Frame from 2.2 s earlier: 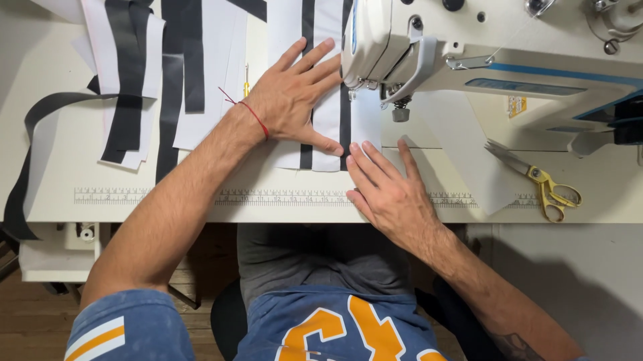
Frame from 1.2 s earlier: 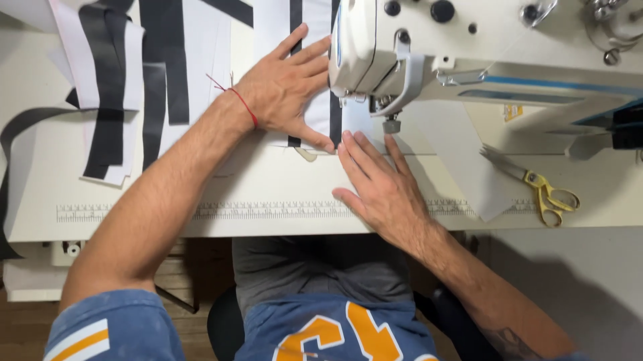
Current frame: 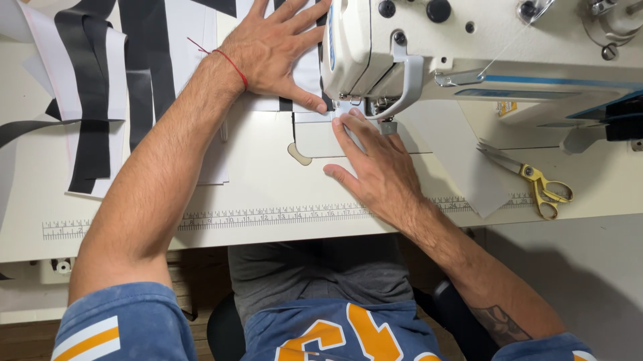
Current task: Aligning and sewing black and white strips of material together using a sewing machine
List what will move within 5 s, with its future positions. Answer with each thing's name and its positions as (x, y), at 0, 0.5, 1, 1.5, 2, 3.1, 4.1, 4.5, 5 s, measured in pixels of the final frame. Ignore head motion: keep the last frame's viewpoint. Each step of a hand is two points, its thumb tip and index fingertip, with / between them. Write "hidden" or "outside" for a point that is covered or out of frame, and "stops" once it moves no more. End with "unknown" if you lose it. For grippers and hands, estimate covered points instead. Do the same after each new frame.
white fabric panel with two black stripes: (304, 35) (306, 25) (305, 20) (298, 8) (296, 16) outside outside (51, 116) (110, 166)
gold-handled scissors: (530, 173) (530, 173) (530, 173) (530, 173) (530, 173) (524, 176) (304, 256) (277, 156) (256, 167)
left hand: (323, 113)/(338, 24) (324, 104)/(337, 18) (321, 100)/(334, 16) (320, 102)/(328, 19) (319, 100)/(334, 12) outside (40, 146)/outside (57, 165)/outside (120, 224)/(24, 186)
right hand: (329, 168)/(337, 122) (329, 164)/(338, 117) (330, 162)/(338, 113) (528, 168)/(553, 149) (523, 180)/(549, 151) (536, 217)/(544, 188) (335, 275)/(300, 285) (288, 159)/(256, 183) (263, 184)/(241, 204)

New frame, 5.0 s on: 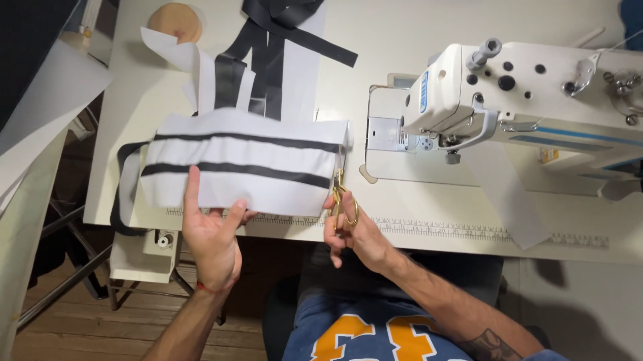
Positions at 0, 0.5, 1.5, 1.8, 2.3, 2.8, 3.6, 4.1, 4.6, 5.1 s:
white fabric panel with two black stripes: (244, 162) (240, 171) (237, 174) (236, 175) (232, 179) (230, 177) (201, 199) (163, 295) outside (206, 333)
gold-handled scissors: (339, 178) (337, 176) (345, 158) (390, 167) (408, 182) stops
left hand: (244, 205)/(189, 168) (245, 215)/(213, 184) (243, 217)/(214, 187) (240, 233)/(219, 199) (252, 206)/(244, 168) (157, 156)/(137, 140) (137, 173)/(124, 164) (113, 286)/(77, 267) outside outside/(199, 351)
right hand: (349, 190)/(321, 207) (334, 194)/(338, 214) (339, 173)/(343, 191) (393, 207)/(399, 184) (322, 217)/(318, 188) (299, 225)/(292, 194) (264, 197)/(278, 138) (221, 320)/(230, 284) (220, 360)/(227, 342) (226, 357)/(241, 334)

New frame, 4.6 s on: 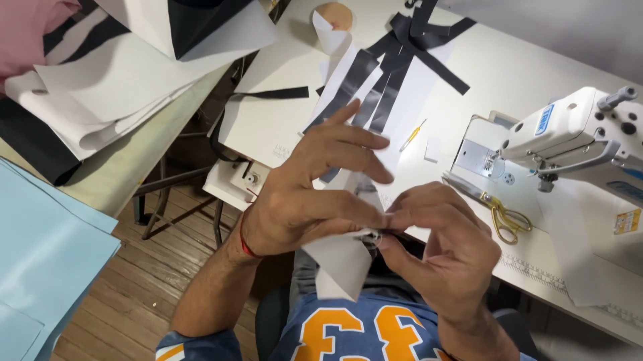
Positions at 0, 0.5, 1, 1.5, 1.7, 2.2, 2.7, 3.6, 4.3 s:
white fabric panel with two black stripes: (350, 246) (345, 224) (350, 240) (364, 271) (366, 276) (348, 256) (349, 266) (380, 217) (382, 184)
yellow seam ripper: (413, 135) (413, 135) (413, 135) (413, 135) (413, 135) (413, 135) (414, 137) (457, 210) (467, 216)
left hand: (376, 232)/(379, 221) (330, 248)/(339, 233) (357, 241)/(339, 223) (348, 240)/(347, 240) (349, 244)/(352, 247) (322, 246)/(332, 243) (326, 265)/(315, 277) (371, 209)/(371, 204) (399, 122)/(394, 124)
right hand: (377, 232)/(391, 218) (357, 246)/(377, 232) (358, 234)/(355, 233) (364, 237)/(365, 249) (362, 239)/(370, 251) (389, 178)/(388, 175) (404, 144)/(406, 132) (458, 209)/(459, 210) (507, 229)/(508, 206)

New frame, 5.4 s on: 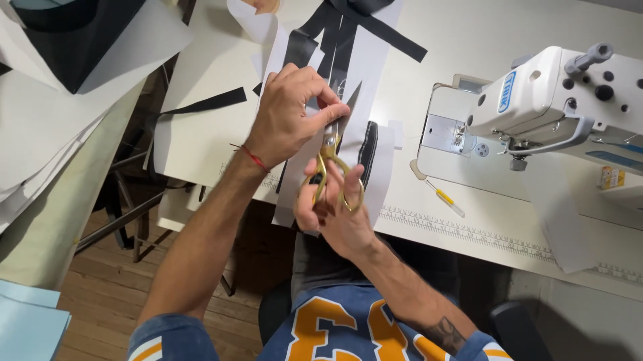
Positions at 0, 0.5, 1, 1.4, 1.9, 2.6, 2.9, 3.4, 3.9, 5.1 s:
white fabric panel with two black stripes: (337, 175) (327, 189) (327, 189) (328, 194) (318, 198) (342, 356) (298, 345) (242, 306) (281, 255) (332, 302)
gold-handled scissors: (329, 150) (326, 138) (316, 148) (316, 156) (497, 259) (522, 229) stops
left hand: (349, 109)/(333, 112) (282, 59)/(278, 75) (208, 72)/(206, 75) (315, 170)/(307, 128) (314, 176)/(304, 138) outside outside (250, 256)/(250, 209) (185, 176)/(181, 186) (342, 213)/(326, 217)
right hand: (363, 169)/(306, 179) (334, 159)/(306, 167) (314, 176)/(301, 174) (304, 195)/(302, 183) (474, 283)/(488, 259) (419, 289)/(359, 285) (374, 271)/(354, 247) (314, 275)/(299, 244) (407, 269)/(406, 262) outside

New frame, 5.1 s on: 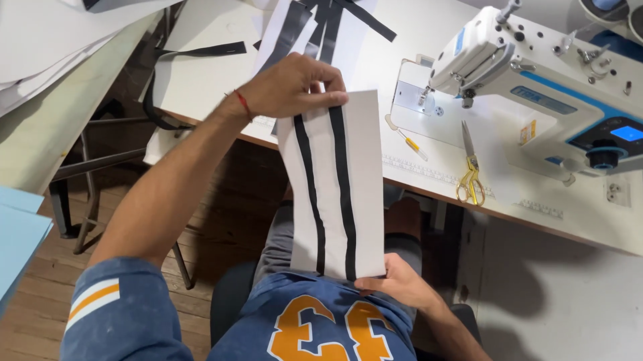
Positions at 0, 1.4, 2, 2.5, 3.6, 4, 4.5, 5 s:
white fabric panel with two black stripes: (332, 186) (340, 204) (340, 205) (335, 199) (285, 151) (234, 168) (148, 142) (200, 150)
long black strip: (166, 53) (166, 53) (166, 53) (166, 53) (166, 53) (166, 53) (183, 45) (273, 166)
left hand: (345, 98)/(331, 106) (373, 129)/(356, 133) (373, 132)/(356, 134) (358, 122)/(348, 127) (288, 167)/(287, 166) (234, 178)/(222, 187) (142, 125)/(149, 124) (229, 115)/(247, 125)
right hand: (355, 281)/(357, 278) (363, 295)/(354, 268) (362, 297)/(354, 267) (365, 294)/(356, 271) (364, 134)/(358, 121) (246, 45)/(235, 30) (234, 7)/(236, 2) (259, 153)/(279, 139)

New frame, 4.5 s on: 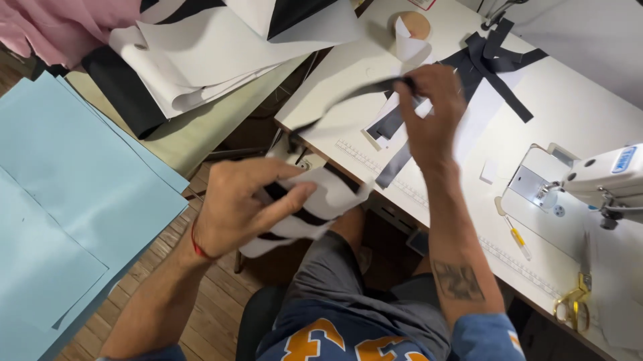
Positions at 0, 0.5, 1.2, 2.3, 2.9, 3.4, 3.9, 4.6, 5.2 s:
white fabric panel with two black stripes: (306, 206) (375, 260) (461, 266) (485, 222) (475, 224) (478, 221) (479, 215) stops
long black strip: (337, 102) (401, 260) (471, 266) (516, 240) (502, 244) (503, 240) (499, 239) (504, 234) (506, 238)
left hand: (310, 193)/(309, 187) (420, 250)/(416, 244) (521, 257)/(500, 241) (549, 203)/(539, 200) (540, 200)/(526, 195) (540, 196)/(523, 192) (531, 193)/(520, 185) (530, 203)/(528, 191) (521, 220)/(537, 199)
right hand: (398, 87)/(402, 85) (406, 258)/(429, 252) (469, 283)/(473, 281) (640, 316)/outside (513, 243)/(532, 234) (517, 243)/(526, 225) (516, 238)/(518, 222) (517, 236)/(520, 220) (520, 236)/(523, 220)

